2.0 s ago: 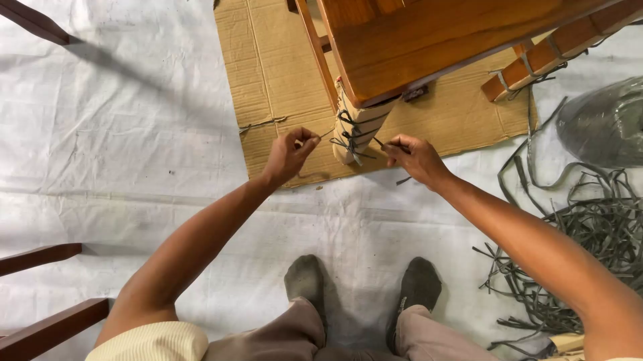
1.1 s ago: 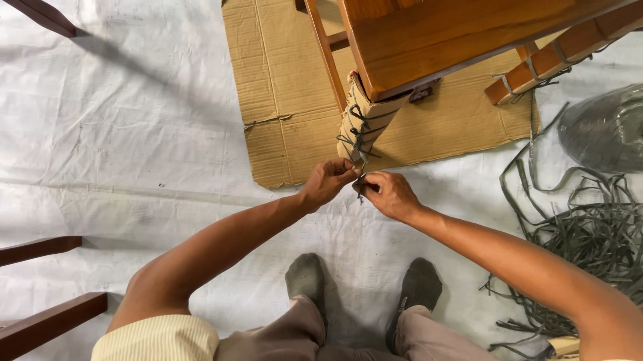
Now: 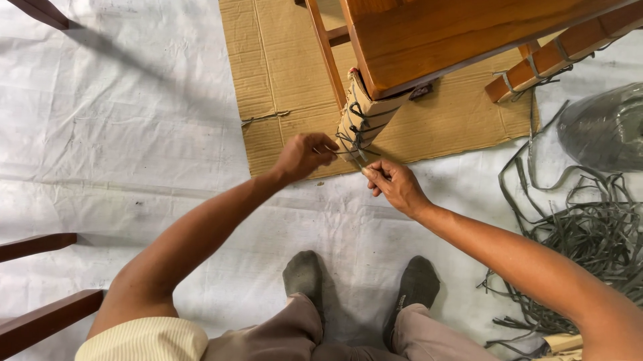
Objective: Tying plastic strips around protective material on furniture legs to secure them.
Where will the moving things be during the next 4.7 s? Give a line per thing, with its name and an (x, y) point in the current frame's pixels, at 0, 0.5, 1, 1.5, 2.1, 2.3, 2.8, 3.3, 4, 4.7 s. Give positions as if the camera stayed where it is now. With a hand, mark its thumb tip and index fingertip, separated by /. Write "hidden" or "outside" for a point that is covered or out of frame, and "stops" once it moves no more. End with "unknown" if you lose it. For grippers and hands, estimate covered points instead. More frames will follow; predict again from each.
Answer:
dark gray plastic strip: (354, 153) (348, 143) (359, 151) (361, 144) (365, 148) (361, 153) (355, 163) (386, 130) (364, 153) (394, 127)
left hand: (334, 155)/(336, 151) (341, 103)/(337, 105) (349, 108)/(359, 99) (348, 115)/(358, 104) (340, 147)/(340, 145) (359, 157)/(360, 163) (343, 148)/(352, 158) (329, 145)/(334, 159) (360, 154)/(356, 160) (328, 125)/(329, 132)
right hand: (367, 170)/(366, 176) (359, 167)/(358, 170) (380, 157)/(380, 162) (378, 123)/(382, 120) (376, 138)/(379, 144) (371, 145)/(378, 151) (375, 147)/(379, 154) (399, 138)/(406, 144) (372, 160)/(376, 169) (414, 142)/(418, 145)

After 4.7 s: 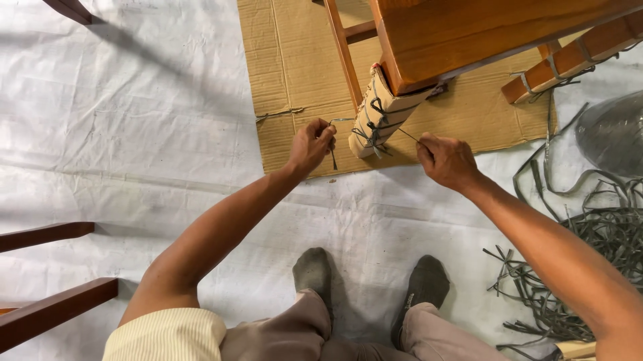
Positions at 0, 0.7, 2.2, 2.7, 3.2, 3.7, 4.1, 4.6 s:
dark gray plastic strip: (400, 129) (399, 137) (374, 158) stops
left hand: (333, 127)/(335, 134) (342, 145)/(342, 152) (371, 162)/(371, 163) (369, 160)/(370, 163) (366, 160)/(366, 162) (366, 163)/(372, 160) (363, 166)/(364, 168) (367, 174)/(374, 173)
right hand: (420, 145)/(424, 148) (419, 161)/(422, 162) (378, 171)/(379, 171) (367, 171)/(372, 162) (375, 178)/(376, 172) (380, 179)/(377, 171) (375, 173)/(369, 164) (380, 167)/(371, 161)

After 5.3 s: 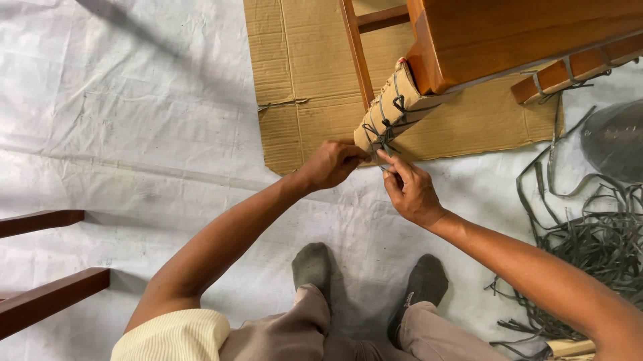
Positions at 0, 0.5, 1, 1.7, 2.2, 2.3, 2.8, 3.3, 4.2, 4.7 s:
left hand: (360, 161)/(367, 159) (360, 157)/(364, 156) (365, 159)/(364, 156) (366, 143)/(367, 150) (368, 148)/(368, 151) (368, 151)/(367, 152) (370, 158)/(368, 153) (362, 142)/(359, 140) (366, 145)/(362, 149) (374, 158)/(374, 161)
right hand: (387, 175)/(380, 154) (391, 171)/(375, 148) (376, 156)/(375, 148) (376, 154)/(379, 157) (377, 152)/(378, 146) (376, 151)/(378, 146) (375, 153)/(374, 153) (386, 155)/(392, 154) (391, 165)/(396, 169) (373, 168)/(372, 169)

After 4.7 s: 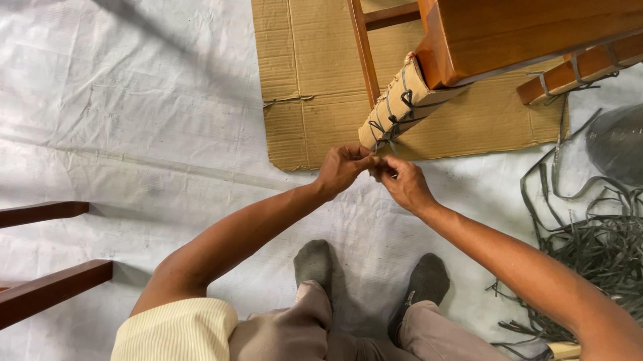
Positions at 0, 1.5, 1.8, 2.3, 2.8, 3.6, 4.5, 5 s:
left hand: (376, 158)/(376, 162) (367, 158)/(368, 153) (368, 140)/(369, 146) (368, 140)/(369, 146) (367, 141)/(369, 149) (369, 150)/(370, 146) (362, 139)/(361, 137) (362, 137)/(363, 135)
right hand: (376, 169)/(374, 170) (378, 153)/(375, 143) (378, 152)/(376, 142) (380, 149)/(385, 144) (380, 154)/(378, 144) (376, 151)/(377, 144) (381, 149)/(384, 147) (385, 153)/(390, 160)

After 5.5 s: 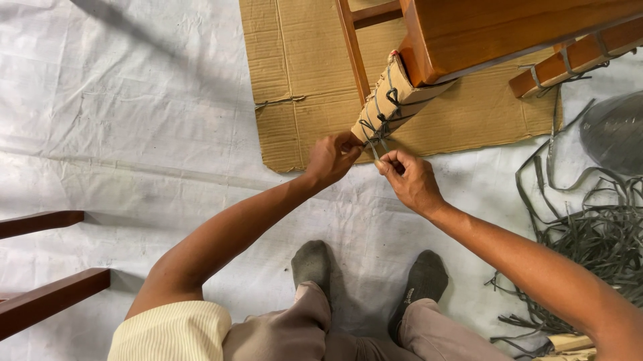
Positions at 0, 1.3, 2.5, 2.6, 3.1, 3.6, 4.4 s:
dark gray plastic strip: hidden hidden hidden hidden (540, 275) (526, 268) (418, 187)
left hand: (360, 148)/(361, 146) (454, 214)/(451, 211) (474, 242)/(475, 238) (473, 240)/(474, 235) (476, 239)/(475, 235) (542, 257)/(567, 244) (402, 188)/(394, 192)
right hand: (378, 162)/(382, 168) (490, 235)/(491, 231) (566, 280)/(571, 268) (571, 278)/(571, 269) (549, 280)/(544, 273) (528, 266)/(526, 254) (422, 189)/(423, 192)

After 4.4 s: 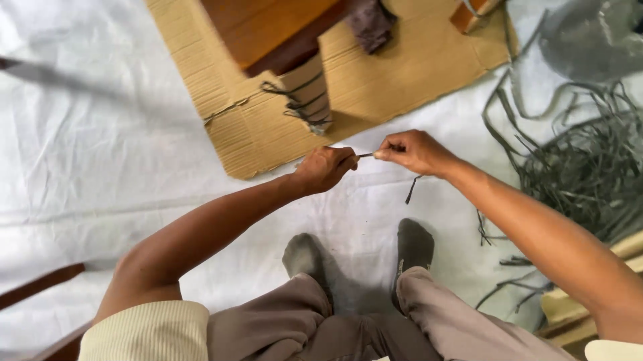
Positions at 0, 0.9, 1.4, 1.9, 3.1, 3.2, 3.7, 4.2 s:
dark gray plastic strip: (374, 154) (365, 120) (344, 103) (324, 131) (325, 142) (323, 144) (323, 139) (316, 141)
left hand: (356, 160)/(352, 165) (306, 93)/(308, 83) (296, 108)/(296, 110) (309, 120)/(311, 128) (324, 141)/(329, 142) (322, 139)/(327, 142) (320, 138)/(326, 140) (316, 145)/(318, 148)
right hand: (377, 155)/(383, 158) (345, 96)/(344, 93) (350, 100)/(356, 109) (332, 139)/(336, 144) (328, 149)/(328, 132) (324, 148)/(326, 128) (324, 146)/(327, 137) (316, 142)/(315, 136)

